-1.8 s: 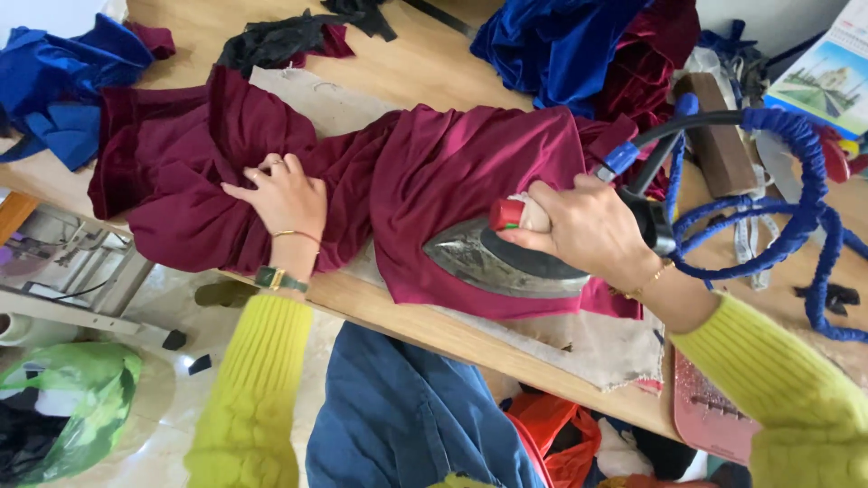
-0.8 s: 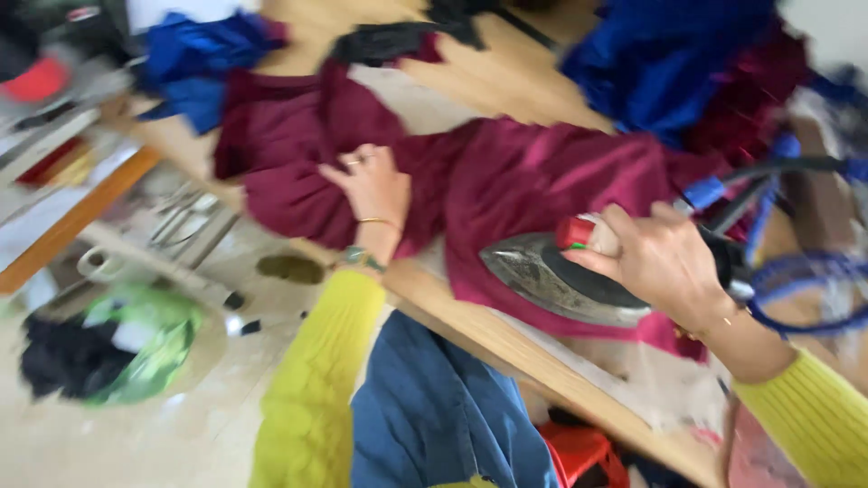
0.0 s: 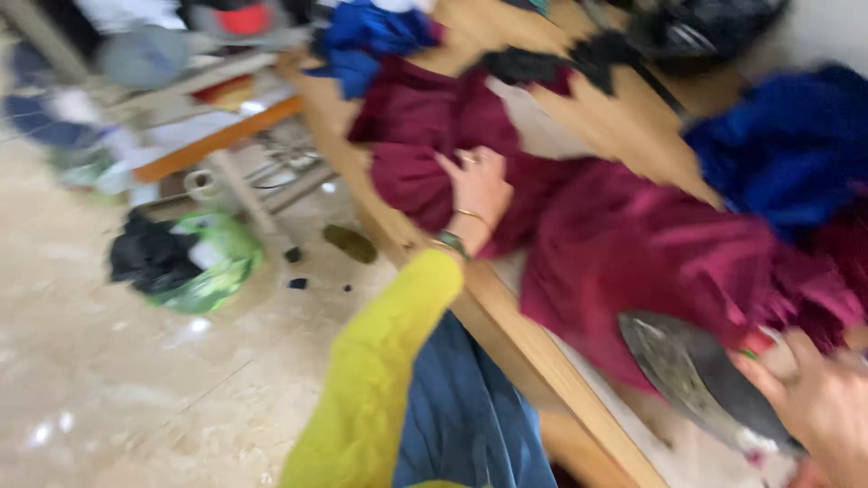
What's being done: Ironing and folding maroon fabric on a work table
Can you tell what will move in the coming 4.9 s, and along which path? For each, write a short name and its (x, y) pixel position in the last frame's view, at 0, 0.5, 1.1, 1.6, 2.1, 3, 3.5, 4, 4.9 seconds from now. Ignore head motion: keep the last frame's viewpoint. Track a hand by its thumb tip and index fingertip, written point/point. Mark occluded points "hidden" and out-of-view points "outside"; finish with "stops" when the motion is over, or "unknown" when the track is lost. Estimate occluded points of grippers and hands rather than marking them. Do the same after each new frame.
steam iron with red handle and blue hose: (719, 380) outside outside outside outside outside stops
long maroon velvet garment: (448, 156) (499, 154) (602, 166) (602, 166) (602, 166) (602, 166) (593, 193) (614, 199) (670, 205)
maroon fabric piece: (644, 258) (644, 258) (662, 283) (706, 284) (725, 237) (737, 224) stops
left hand: (501, 182)/(490, 153) (516, 182)/(506, 161) (576, 332)/(584, 338) (693, 253)/(688, 261) (756, 147)/(739, 153) (642, 327)/(658, 290) (643, 336)/(644, 321) (667, 311)/(654, 308) (694, 318)/(676, 299)
right hand: (739, 361)/(783, 347) outside outside outside outside (761, 444)/(794, 452) (674, 406)/(690, 382) (631, 364)/(652, 336) (662, 305)/(673, 306)

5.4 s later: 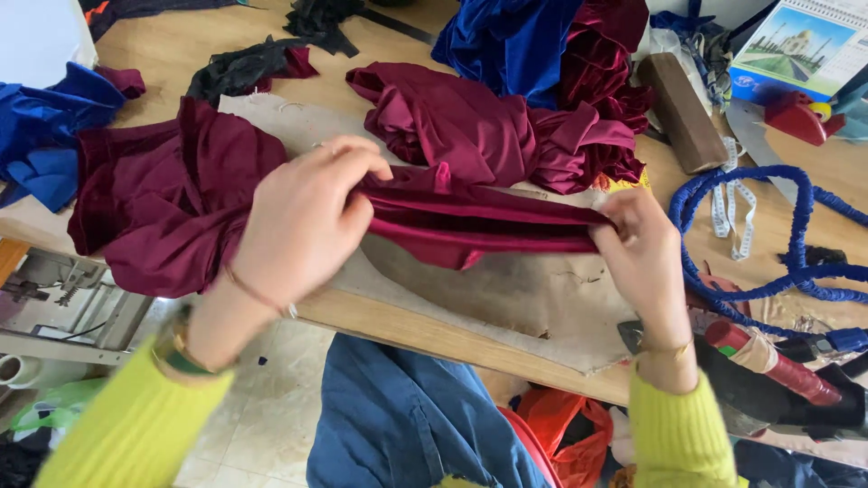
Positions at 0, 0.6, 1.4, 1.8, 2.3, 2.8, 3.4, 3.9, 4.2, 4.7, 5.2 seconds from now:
long maroon velvet garment: (231, 203) (257, 219) (274, 230) (266, 234) (252, 211) (285, 232) (282, 222) (261, 186) (282, 214) (275, 225) (271, 220)
left hand: (359, 187)/(384, 181) (414, 180)/(434, 155) (481, 276)/(486, 227) (395, 216)/(402, 201) (314, 197)/(310, 182) (353, 229)/(345, 202) (393, 149)/(392, 139) (347, 220)/(313, 222) (363, 289)/(350, 277) (380, 181)/(375, 162) (356, 146)/(346, 157)
right hand: (602, 227)/(600, 210) (599, 136)/(572, 127) (506, 259)/(502, 223) (497, 284)/(497, 246) (598, 214)/(579, 222) (614, 140)/(600, 142) (628, 138)/(629, 144) (589, 240)/(590, 227) (572, 298)/(552, 278) (540, 201)/(540, 201) (597, 175)/(594, 170)

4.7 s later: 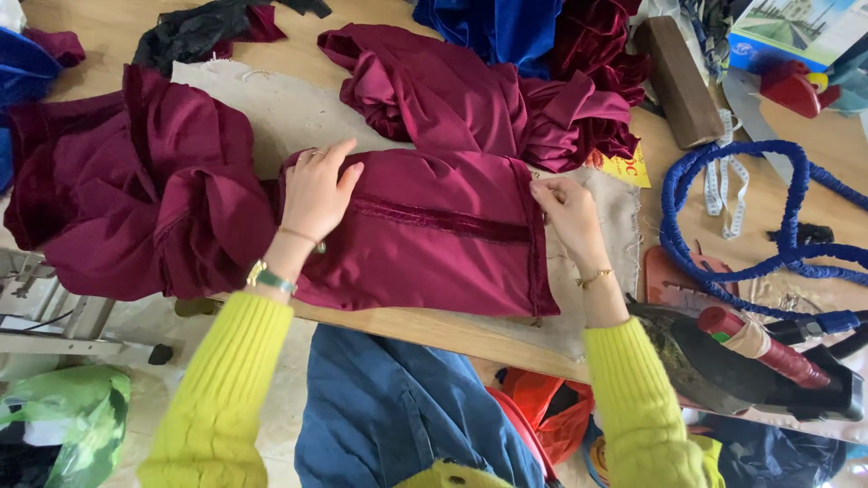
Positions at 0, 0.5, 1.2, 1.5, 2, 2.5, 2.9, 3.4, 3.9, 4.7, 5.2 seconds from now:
long maroon velvet garment: (244, 217) (237, 216) (242, 215) (235, 227) (235, 241) (236, 244) (237, 249) (226, 249) (247, 246) stops
maroon fabric piece: (468, 98) (468, 98) (468, 98) (468, 98) (468, 98) (468, 98) (468, 98) (452, 89) (515, 113) (585, 152) (543, 137)
left hand: (360, 166)/(353, 145) (330, 131)/(319, 143) (316, 159)/(305, 158) (300, 210)/(271, 225) (336, 182)/(319, 161) (426, 272)/(427, 220) (482, 240)/(476, 196) (477, 247)/(470, 197) (487, 176)/(469, 128) (431, 91)/(407, 113) (415, 77)/(396, 86)
right hand: (533, 186)/(532, 186) (594, 161)/(592, 155) (687, 142)/(672, 151) (780, 204)/(756, 195) (535, 175)/(539, 163) (502, 244)/(501, 202) (484, 163)/(483, 139) (421, 124)/(423, 122) (609, 70)/(609, 87) (671, 144)/(654, 123) (668, 100)/(664, 109)

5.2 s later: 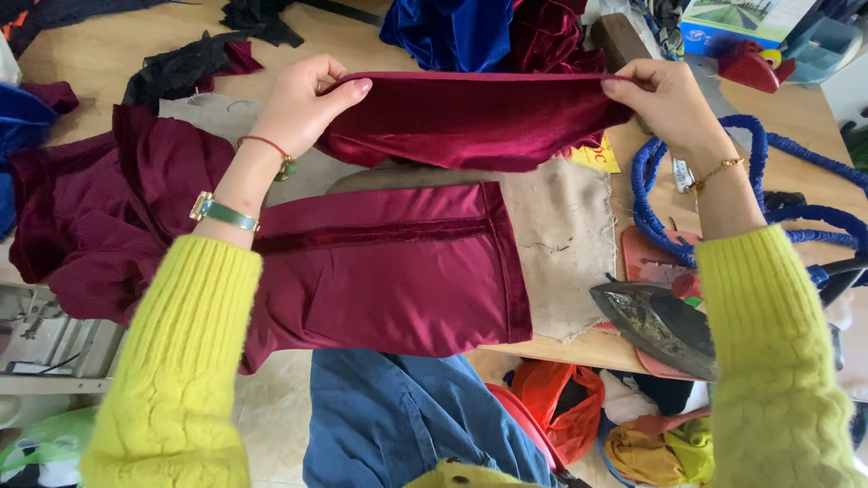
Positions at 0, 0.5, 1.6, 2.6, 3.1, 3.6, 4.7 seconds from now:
steam iron with red handle and blue hose: (678, 328) (678, 328) (678, 328) (678, 328) (678, 328) (678, 328) (700, 329)
maroon fabric piece: (475, 122) (471, 127) (428, 189) (430, 180) stops
left hand: (367, 86)/(352, 96) (359, 97)/(345, 93) (446, 270)/(438, 220) unknown
right hand: (606, 84)/(604, 93) (617, 88)/(613, 89) (466, 282)/(462, 228) (468, 277)/(464, 232) (466, 279)/(460, 234) (476, 282)/(469, 237) (701, 318)/(722, 262)

